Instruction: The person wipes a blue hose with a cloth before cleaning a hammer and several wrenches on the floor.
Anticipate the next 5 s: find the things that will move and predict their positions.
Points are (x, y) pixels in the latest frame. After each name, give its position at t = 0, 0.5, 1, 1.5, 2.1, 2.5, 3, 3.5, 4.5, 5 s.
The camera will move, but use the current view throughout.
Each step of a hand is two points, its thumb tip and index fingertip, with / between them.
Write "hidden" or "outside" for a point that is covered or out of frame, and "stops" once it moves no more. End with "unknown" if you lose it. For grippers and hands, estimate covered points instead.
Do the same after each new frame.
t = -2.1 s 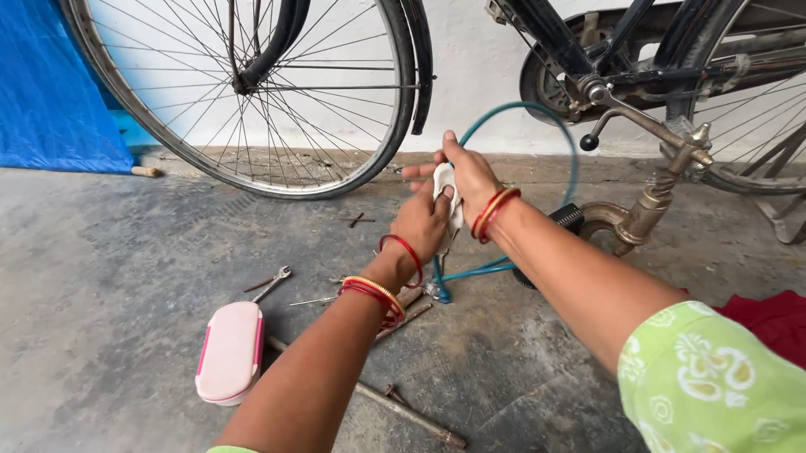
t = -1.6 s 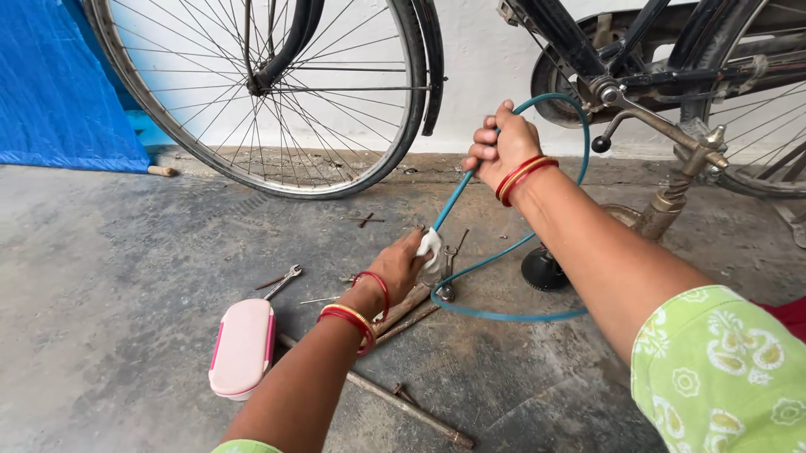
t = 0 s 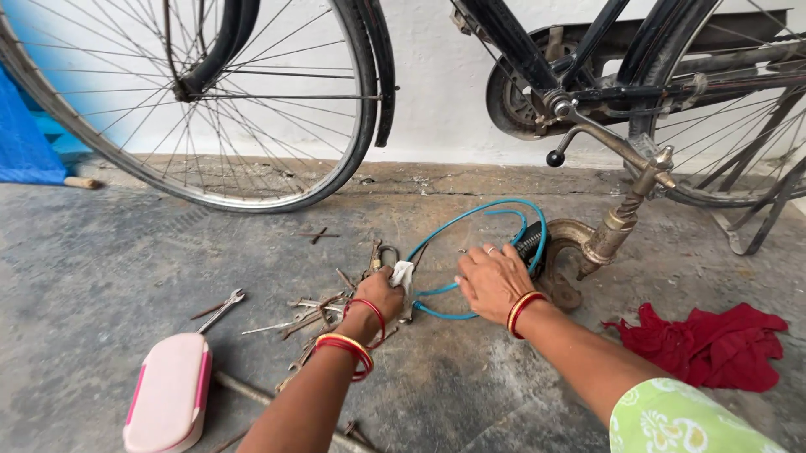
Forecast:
blue hose: (479, 209) (472, 201) (424, 146) (284, 106) (140, 240) (154, 325) (126, 357) stops
white cloth: (402, 274) (498, 277) (494, 273) (414, 272) (337, 321) (294, 348) (248, 377) (292, 361) (370, 360) (328, 346)
left hand: (399, 288)/(395, 275) (491, 296)/(487, 273) (509, 283)/(494, 256) (421, 291)/(406, 265) (222, 376)/(222, 350) (202, 421)/(205, 407) (227, 397)/(230, 381) (274, 377)/(277, 353) (357, 381)/(360, 346) (319, 365)/(319, 336)
right hand: (460, 282)/(468, 274) (502, 248)/(546, 234) (496, 213)/(494, 196) (402, 205)/(392, 186) (239, 309)/(229, 297) (248, 370)/(243, 352) (271, 367)/(271, 340) (319, 386)/(306, 351) (388, 357)/(382, 323) (343, 351)/(336, 311)

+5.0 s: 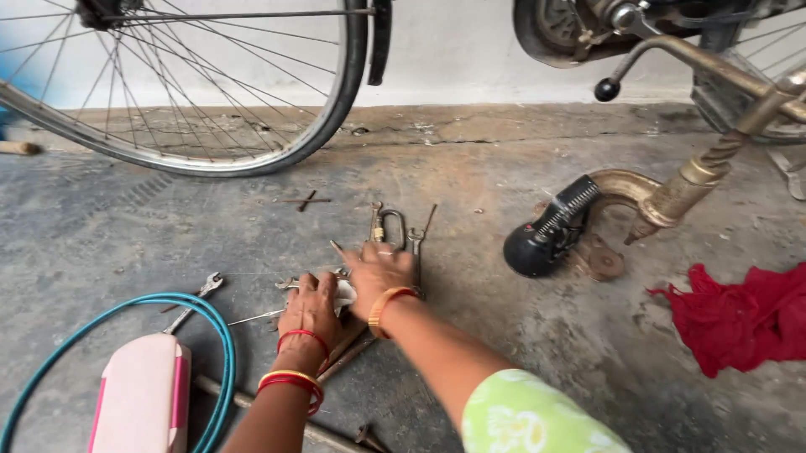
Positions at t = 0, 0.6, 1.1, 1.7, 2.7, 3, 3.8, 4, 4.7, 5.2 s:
white cloth: (344, 293) (352, 321) (296, 340) (367, 263) (323, 215) (318, 249) (326, 298) (255, 285) (345, 235) (263, 215)
wooden-handled hammer: (351, 332) (364, 336) (366, 329) hidden (381, 262) (407, 273) (410, 276) (412, 271) (408, 270) (416, 276)
left hand: (336, 313)/(334, 284) (347, 340)/(345, 314) (345, 329)/(341, 293) (364, 246)/(358, 239) (337, 228)/(298, 215) (293, 233)/(309, 251) (345, 305)/(333, 289) (285, 287)/(293, 271) (353, 191)/(364, 213) (268, 196)/(271, 213)
right hand: (361, 296)/(350, 256) (365, 309)/(370, 299) (374, 313)/(384, 298) (379, 271)/(368, 264) (415, 289)/(413, 265) (409, 283)/(397, 249) (424, 283)/(407, 253) (427, 273)/(400, 254) (425, 279)/(401, 262) (427, 282)/(407, 260)

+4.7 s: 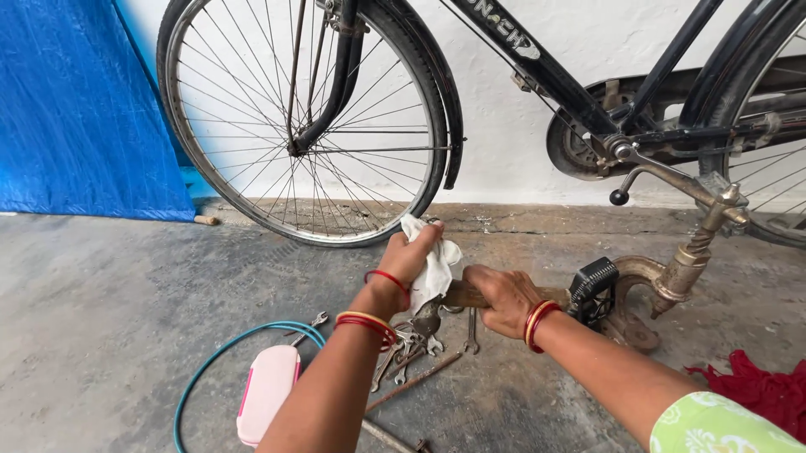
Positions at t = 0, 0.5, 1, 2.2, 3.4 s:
white cloth: (432, 262) (370, 247) (416, 282) (413, 263) (430, 344)
wooden-handled hammer: (479, 294) (485, 301) (481, 298) (492, 306) (465, 358)
left hand: (442, 229)/(447, 247) (376, 233)/(375, 246) (398, 248)/(403, 270) (429, 254)/(402, 268) (445, 320)/(427, 334)
right hand: (492, 306)/(473, 289) (493, 308)/(477, 290) (484, 304)/(477, 283) (474, 310)/(465, 294) (479, 387)/(465, 350)

